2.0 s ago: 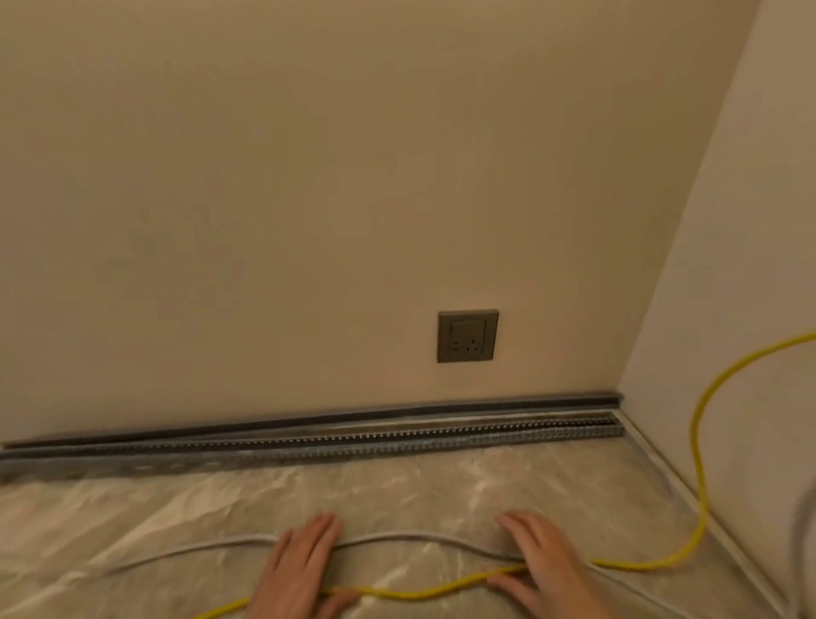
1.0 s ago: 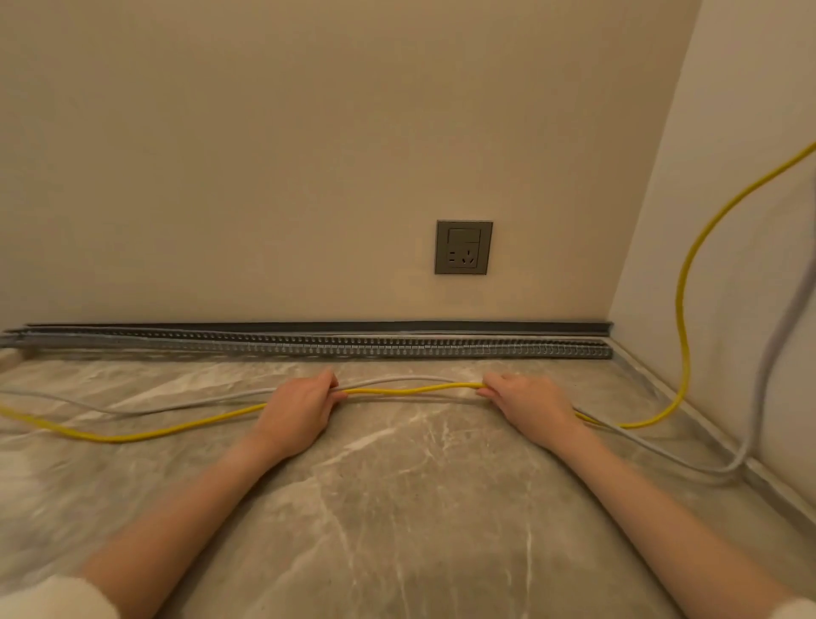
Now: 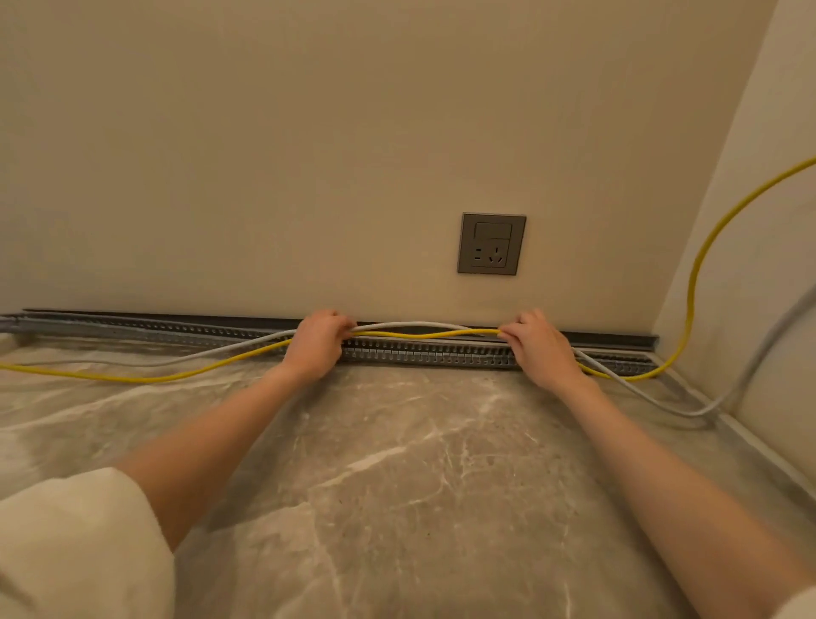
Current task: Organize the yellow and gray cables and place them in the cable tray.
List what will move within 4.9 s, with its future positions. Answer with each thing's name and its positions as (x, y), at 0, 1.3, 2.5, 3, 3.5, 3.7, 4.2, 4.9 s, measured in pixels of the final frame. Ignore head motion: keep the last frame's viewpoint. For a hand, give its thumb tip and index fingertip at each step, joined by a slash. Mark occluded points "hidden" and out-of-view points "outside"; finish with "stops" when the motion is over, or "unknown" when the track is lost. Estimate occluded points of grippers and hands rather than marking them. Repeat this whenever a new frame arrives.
yellow and gray cables: (427, 333) (431, 350) (476, 351) (485, 349) (487, 351) (488, 352) (501, 352) (457, 353)
left hand: (347, 329)/(353, 325) (364, 360)/(351, 356) (473, 375)/(460, 343) (477, 376)/(472, 341) (477, 378)/(472, 345) (478, 380)/(473, 347) (492, 377)/(499, 344) (551, 381)/(550, 348)
right hand: (503, 328)/(500, 327) (509, 359)/(503, 355) (604, 371)/(595, 365) (600, 355)/(588, 356) (598, 369)/(587, 350) (593, 374)/(585, 356) (592, 383)/(584, 351) (623, 335)/(627, 352)

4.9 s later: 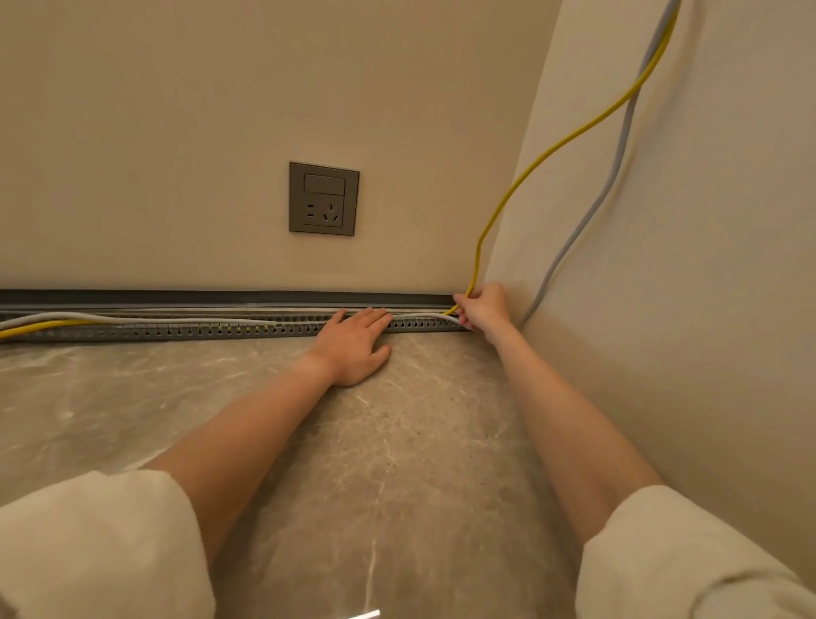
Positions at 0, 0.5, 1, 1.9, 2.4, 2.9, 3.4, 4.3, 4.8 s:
yellow and gray cables: (300, 322) (291, 321) (292, 322) (287, 321) (278, 320) (220, 320) (19, 335) (5, 335) (20, 301)
left hand: (390, 342)/(391, 310) (390, 342)/(390, 310) (390, 345)/(391, 311) (388, 344)/(388, 311) (380, 342)/(383, 306) (167, 335)/(179, 286) outside outside outside
right hand: (456, 295)/(458, 310) (500, 293)/(492, 294) (483, 310)/(480, 305) (466, 316)/(460, 317) (450, 329)/(454, 321) (292, 335)/(298, 304) (115, 338)/(98, 314) (93, 325)/(104, 318) (95, 323)/(106, 318)

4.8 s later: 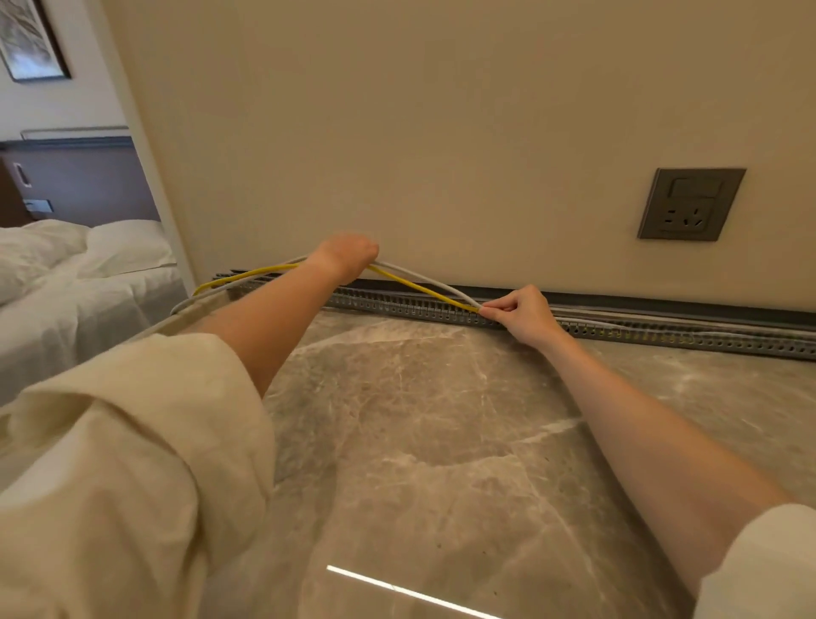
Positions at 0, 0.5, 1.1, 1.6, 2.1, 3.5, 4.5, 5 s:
yellow and gray cables: (440, 292) (433, 303) (444, 304) (439, 310) (416, 306) (310, 291) stops
left hand: (355, 254)/(365, 252) (357, 284)/(356, 283) (391, 316)/(403, 287) (403, 326)/(404, 299) (360, 305)/(359, 278) (214, 305)/(221, 301) (215, 260)/(218, 264) (210, 267)/(216, 267)
right hand: (480, 312)/(481, 309) (480, 307)/(481, 306) (489, 308)/(483, 307) (487, 319)/(477, 309) (480, 321)/(471, 309) (347, 294)/(340, 295) stops

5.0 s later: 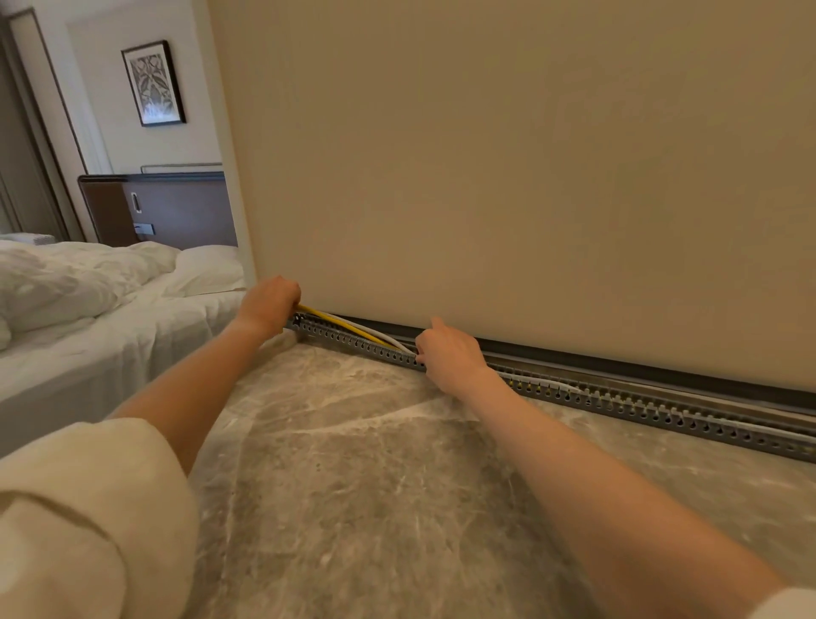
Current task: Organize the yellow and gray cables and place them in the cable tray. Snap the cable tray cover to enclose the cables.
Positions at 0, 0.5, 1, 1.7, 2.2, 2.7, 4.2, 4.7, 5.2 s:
yellow and gray cables: (383, 341) (384, 343) (387, 343) (389, 342) (388, 344) (390, 345) (432, 350) outside outside
long gray cable tray cover: (548, 356) (548, 356) (548, 356) (548, 356) (548, 356) (548, 356) (548, 356) (548, 356) (578, 359)
left hand: (281, 305)/(288, 305) (279, 310)/(295, 311) (274, 310)/(287, 309) (283, 310)/(289, 311) (282, 306)/(286, 305) (283, 318)/(282, 321) (336, 350)/(331, 334) (495, 370)/(492, 346) (711, 394)/(718, 366)
right hand: (425, 351)/(426, 354) (420, 351)/(428, 355) (421, 353)/(429, 356) (419, 352)/(427, 354) (419, 352)/(428, 357) (418, 352)/(428, 357) (456, 347)/(430, 318) (788, 444)/(748, 407) outside

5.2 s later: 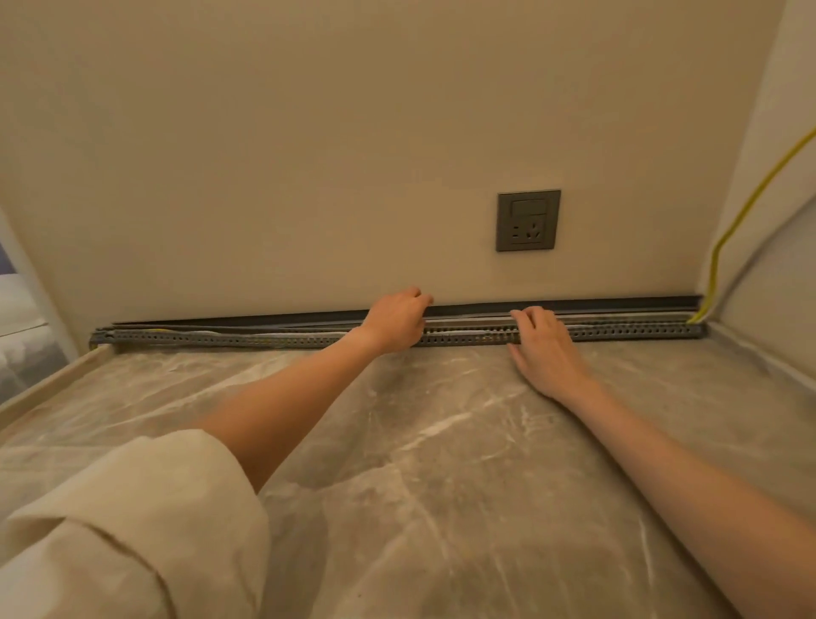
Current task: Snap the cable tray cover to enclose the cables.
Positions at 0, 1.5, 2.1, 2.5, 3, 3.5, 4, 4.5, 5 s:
long gray cable tray cover: (383, 314) (362, 319) (350, 335) (371, 333) (373, 321) (380, 327) (393, 322) (394, 323) (401, 324)
gray slotted cable tray: (383, 338) (383, 338) (383, 338) (383, 338) (377, 333) (383, 339) (397, 334) (396, 336) (400, 340)
left hand: (420, 316)/(427, 298) (389, 318)/(391, 315) (448, 333)/(431, 323) (567, 333)/(557, 321) (570, 323)/(562, 323) (572, 333)/(564, 323) (621, 317)/(609, 313) (623, 318)/(611, 324) (627, 320)/(607, 320)
right hand: (509, 343)/(514, 313) (621, 316)/(621, 322) (621, 327)/(623, 327) (646, 339)/(643, 337) (674, 318)/(676, 318) (684, 315)/(679, 317) (689, 313)/(676, 313) (693, 315)/(683, 313) (688, 312)/(684, 312)

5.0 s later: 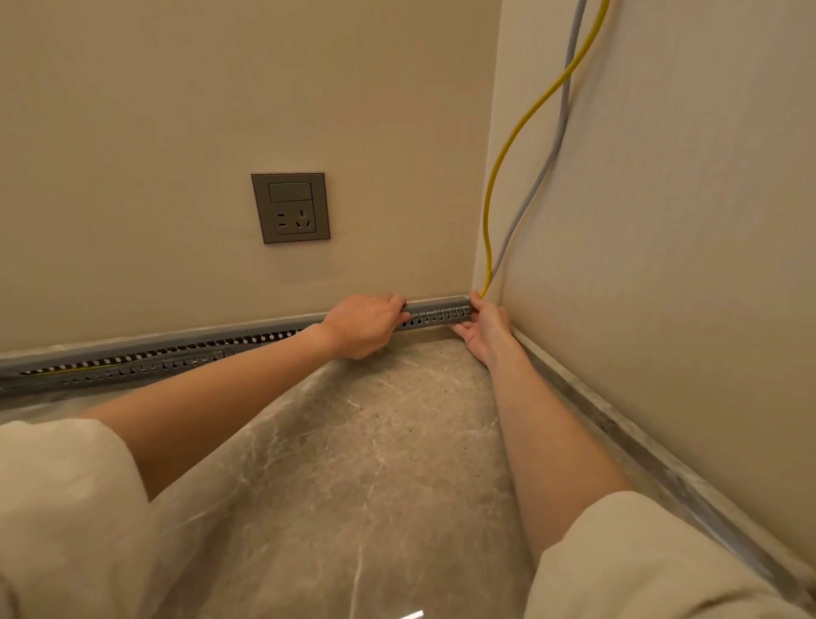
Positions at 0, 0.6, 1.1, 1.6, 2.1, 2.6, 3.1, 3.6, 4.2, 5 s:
long gray cable tray cover: (204, 334) (204, 317) (201, 318) (201, 313) (204, 316) (199, 314) (200, 336) (194, 336) (152, 341) (58, 358)
gray slotted cable tray: (204, 354) (204, 334) (206, 334) (201, 335) (196, 334) (192, 332) (199, 353) (193, 355) (149, 361) (57, 383)
left hand: (406, 311)/(394, 313) (410, 293)/(399, 296) (404, 282)/(389, 300) (417, 305)/(390, 302) (410, 307)/(395, 294) (415, 309)/(399, 298) (408, 324)/(400, 316) (410, 327)/(400, 312) (343, 327)/(316, 324) outside
right hand: (463, 298)/(459, 298) (451, 288)/(439, 286) (447, 286)/(435, 285) (452, 283)/(438, 283) (458, 281)/(441, 281) (466, 296)/(457, 288) (464, 313)/(460, 307) (466, 315)/(458, 310) (414, 317)/(417, 313) (112, 369)/(149, 347)

